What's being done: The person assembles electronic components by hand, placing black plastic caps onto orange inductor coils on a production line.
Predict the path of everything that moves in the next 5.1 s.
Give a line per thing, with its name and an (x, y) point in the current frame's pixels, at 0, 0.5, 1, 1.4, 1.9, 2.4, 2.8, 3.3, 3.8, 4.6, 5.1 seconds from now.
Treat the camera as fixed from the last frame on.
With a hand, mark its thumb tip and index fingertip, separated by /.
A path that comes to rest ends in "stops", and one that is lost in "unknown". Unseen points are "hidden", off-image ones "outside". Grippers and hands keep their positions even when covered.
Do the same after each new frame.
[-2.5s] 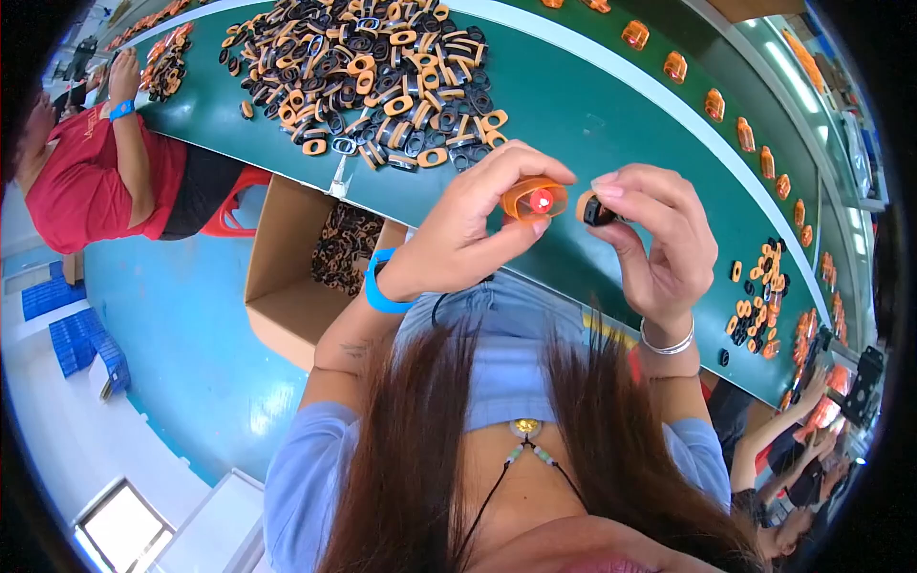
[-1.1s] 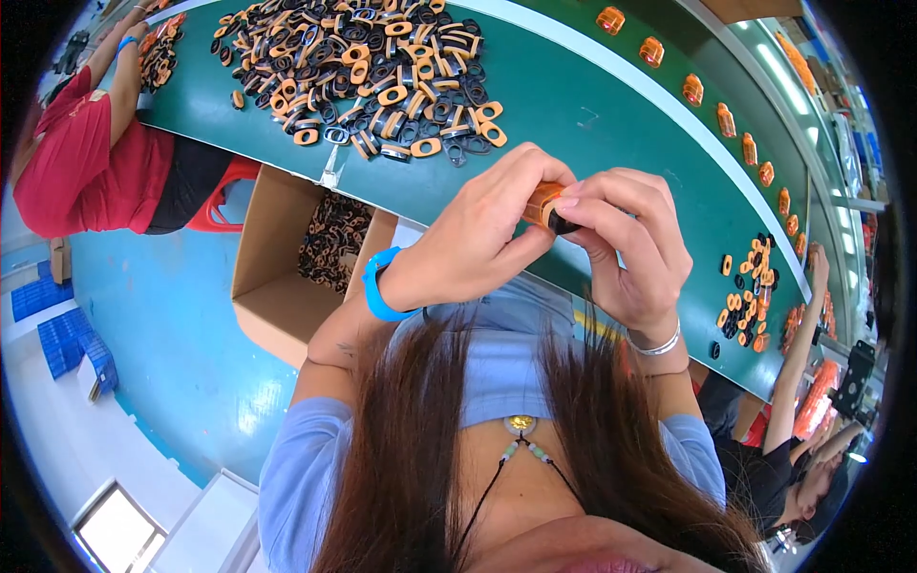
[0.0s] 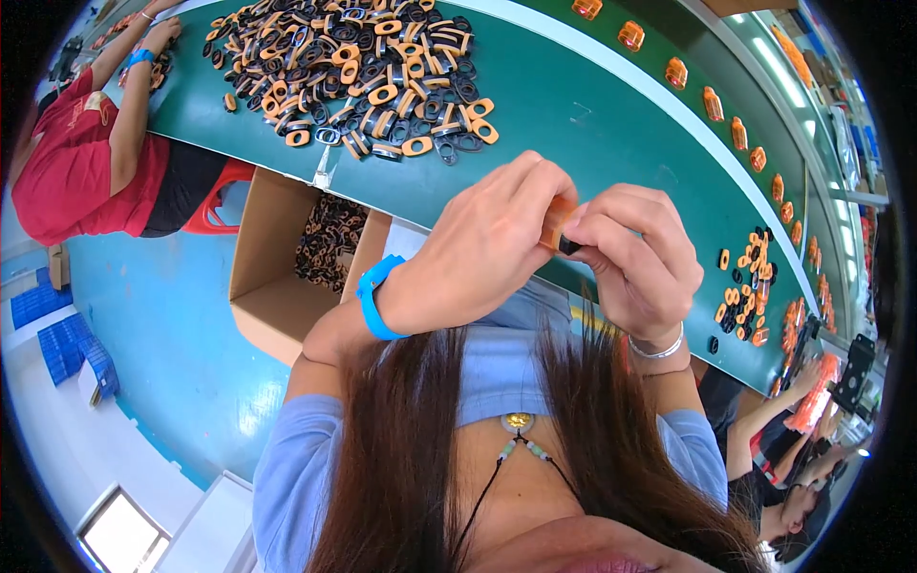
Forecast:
translucent orange housing: (556, 222) (542, 208) (522, 218) (522, 221) (525, 217) (540, 225) (580, 339) (515, 235) (452, 111) stops
black and orange oval cap: (569, 239) (568, 196) (537, 174) (539, 177) (564, 203) (569, 215) hidden hidden hidden hidden hidden
translucent orange housing: hidden hidden hidden hidden hidden hidden (579, 115) (579, 115) (579, 115) (628, 374) (625, 345)
left hand: (536, 230)/(564, 197) (584, 224)/(569, 202) (507, 166)/(553, 178) (512, 169)/(555, 177) (569, 243)/(553, 220) (573, 246)/(559, 200) (606, 354)/(591, 331) (535, 277)/(480, 226) (440, 286)/(411, 253) (627, 391)/(650, 341) (627, 363)/(639, 328)
right hand: (569, 247)/(581, 228) (575, 206)/(561, 164) (569, 190)/(548, 165) (569, 193)/(554, 173) (491, 115)/(443, 120) (470, 145)/(432, 170) (544, 278)/(516, 285) (528, 219)/(524, 192) (489, 73)/(488, 58) (625, 386)/(617, 356) (635, 358)/(620, 329)

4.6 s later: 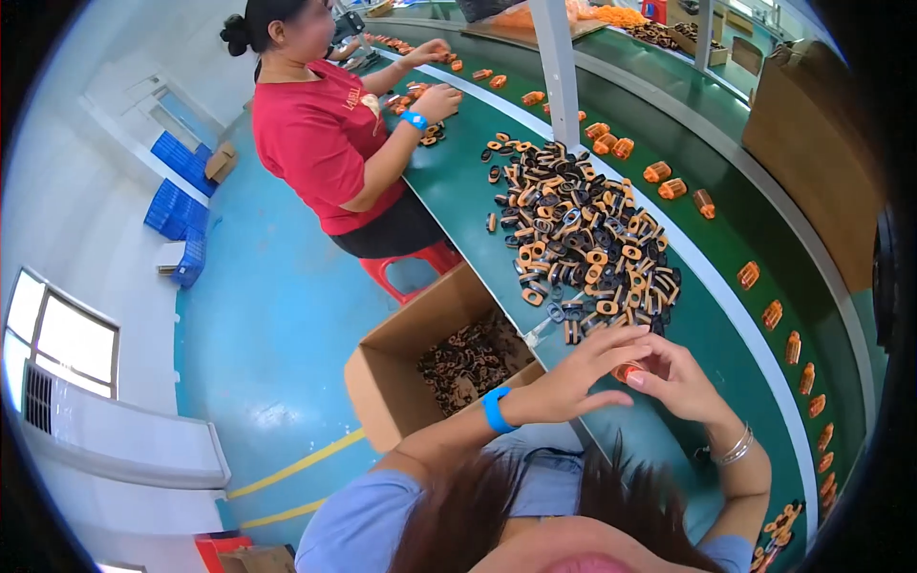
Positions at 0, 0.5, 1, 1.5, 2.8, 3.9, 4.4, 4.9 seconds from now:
translucent orange housing: (628, 372) (624, 344) (476, 256) (586, 356) (598, 309) (607, 340) (611, 348) (620, 365)
black and orange oval cap: hidden hidden hidden (648, 297) (662, 307) (604, 347) (611, 354) (616, 371)
left hand: (626, 390)/(649, 340) (627, 362)/(638, 327) (494, 263)/(482, 241) (594, 372)/(598, 349) (577, 321)/(592, 289) (586, 354)/(619, 326) (586, 359)/(621, 332) (586, 361)/(620, 340)
right hand: (625, 385)/(617, 355) (634, 357)/(619, 328) (610, 212)/(609, 189) (649, 296)/(659, 278) (670, 321)/(658, 296) (610, 358)/(620, 334) (610, 366)/(625, 344) (616, 380)/(630, 364)

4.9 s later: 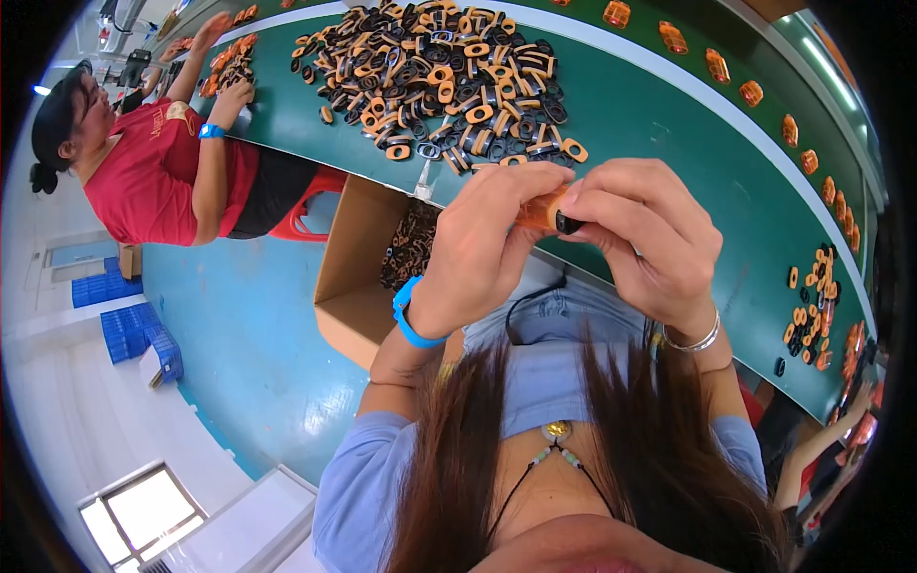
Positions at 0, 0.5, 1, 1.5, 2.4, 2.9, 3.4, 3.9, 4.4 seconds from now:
translucent orange housing: (537, 213) (542, 225) (548, 223) (556, 211) (577, 221) (589, 238) (576, 232) (577, 238) (584, 230)
black and orange oval cap: (566, 218) (567, 229) (565, 183) (591, 205) (602, 216) (614, 238) (592, 197) stops
left hand: (535, 220)/(557, 179) (527, 227)/(555, 188) (531, 170)/(569, 173) (582, 230)/(575, 183) (579, 233)/(582, 194) (582, 247)/(593, 204) (582, 201)/(600, 195) (571, 182)/(603, 206) (595, 198)/(601, 200)
right hand: (576, 228)/(576, 203) (577, 239)/(575, 212) (600, 195)/(580, 179) (598, 227)/(594, 184) (597, 228)/(607, 193) (605, 250)/(619, 214) (627, 215)/(609, 194) (634, 218)/(617, 199) (643, 220)/(620, 202)

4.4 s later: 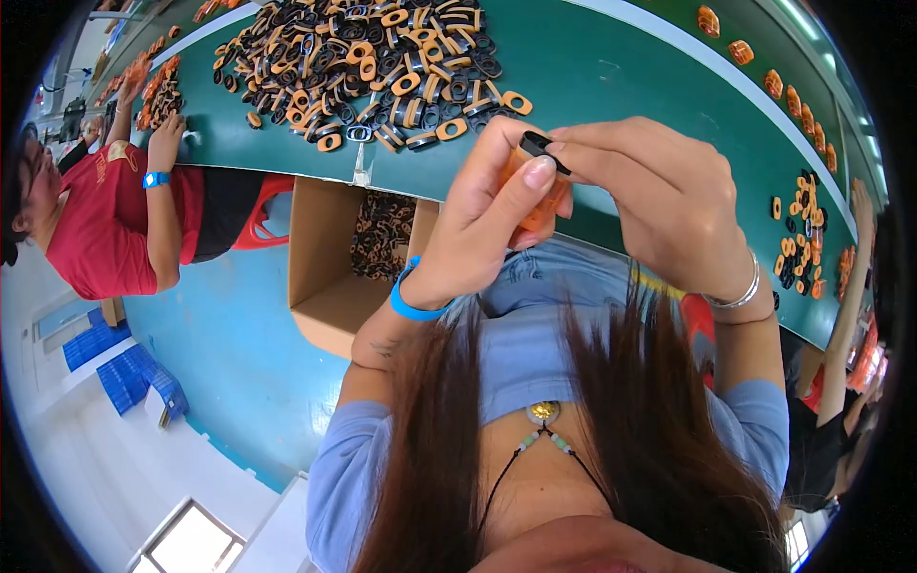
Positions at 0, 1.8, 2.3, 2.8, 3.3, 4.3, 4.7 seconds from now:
translucent orange housing: (533, 193) (573, 223) (588, 242) (568, 177) outside hidden hidden
black and orange oval cap: (543, 150) hidden hidden (596, 161) hidden hidden hidden
translucent orange housing: hidden hidden hidden hidden hidden (455, 8) (539, 129)
left hand: (539, 156)/(549, 155) (599, 241)/(587, 198) (607, 261)/(595, 231) (589, 181)/(575, 153) outside (452, 16)/outside (560, 152)/(555, 102)
right hand: (601, 172)/(569, 155) (545, 106)/(493, 112) (543, 146)/(492, 155) (561, 56)/(507, 53) (648, 32)/(631, 30) (662, 183)/(656, 155) (678, 151)/(650, 123)

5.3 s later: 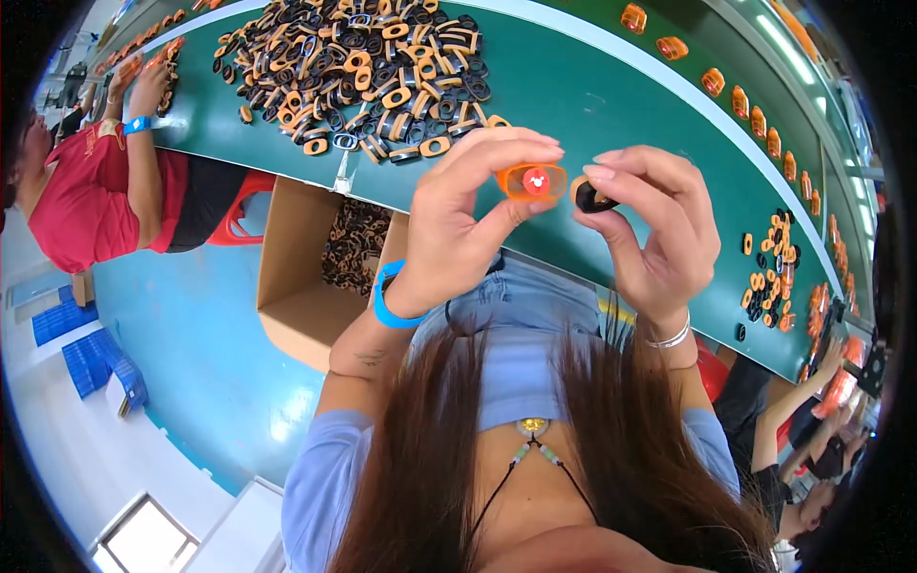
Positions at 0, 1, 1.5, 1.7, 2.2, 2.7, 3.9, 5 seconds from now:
translucent orange housing: (532, 182) (538, 193) (541, 184) (544, 183) (546, 193) (542, 201) (537, 189) (533, 217)
black and orange oval cap: (592, 195) (566, 195) (612, 189) (581, 199) (576, 198) (575, 200) (574, 169) (557, 176)
left hand: (542, 202)/(552, 156) (530, 202)/(558, 161) (545, 198)/(564, 150) (529, 192)/(566, 151) (532, 201)/(566, 155) (539, 204)/(577, 164) (562, 209)/(564, 149) (541, 189)/(557, 178)
right hand: (580, 208)/(599, 173) (552, 214)/(571, 173) (587, 211)/(617, 164) (568, 214)/(594, 176) (565, 219)/(584, 184) (564, 215)/(587, 177) (607, 195)/(600, 152) (600, 188)/(586, 168)

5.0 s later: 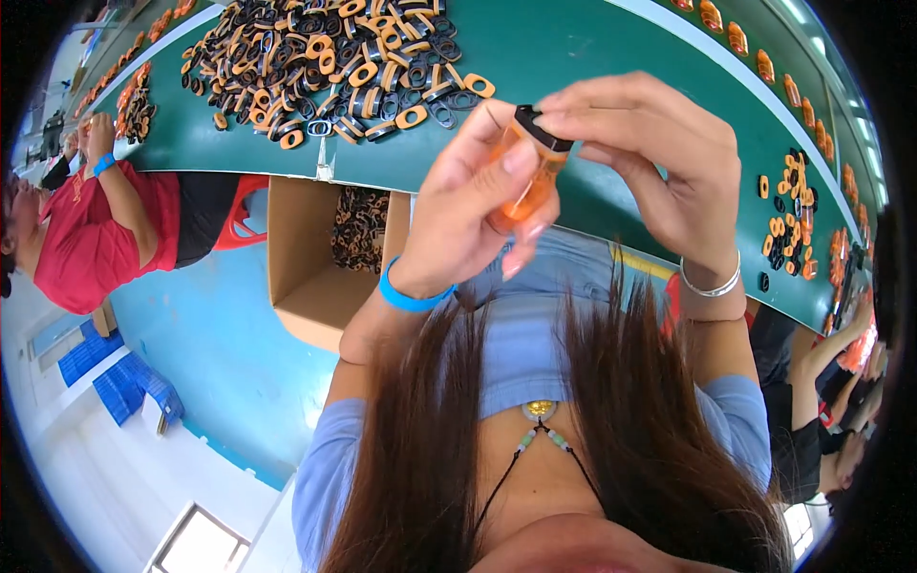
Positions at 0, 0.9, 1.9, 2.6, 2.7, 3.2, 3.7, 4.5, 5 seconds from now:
translucent orange housing: (526, 176) (515, 167) (497, 199) (322, 144) (290, 155) (252, 64) (265, 22) stops
black and orange oval cap: (542, 129) (518, 126) hidden (387, 100) (344, 111) (304, 66) (280, 39) hidden hidden
translucent orange housing: hidden hidden hidden outside outside outside outside (293, 20) (409, 125)
black and orange oval cap: hidden hidden hidden hidden hidden hidden hidden (463, 10) (589, 114)
left hand: (514, 147)/(536, 131) (495, 119)/(544, 125) (541, 208)/(540, 216) (326, 136)/(379, 107) (283, 134)/(325, 88) (282, 53)/(244, 42) outside (295, 43)/(286, 8) (446, 140)/(413, 97)
right hand: (587, 136)/(565, 115) (580, 133)/(545, 113) (399, 136)/(378, 169) (282, 50)/(276, 95) (318, 31)/(304, 65) outside outside (469, 20)/(464, 4) (607, 126)/(594, 112)

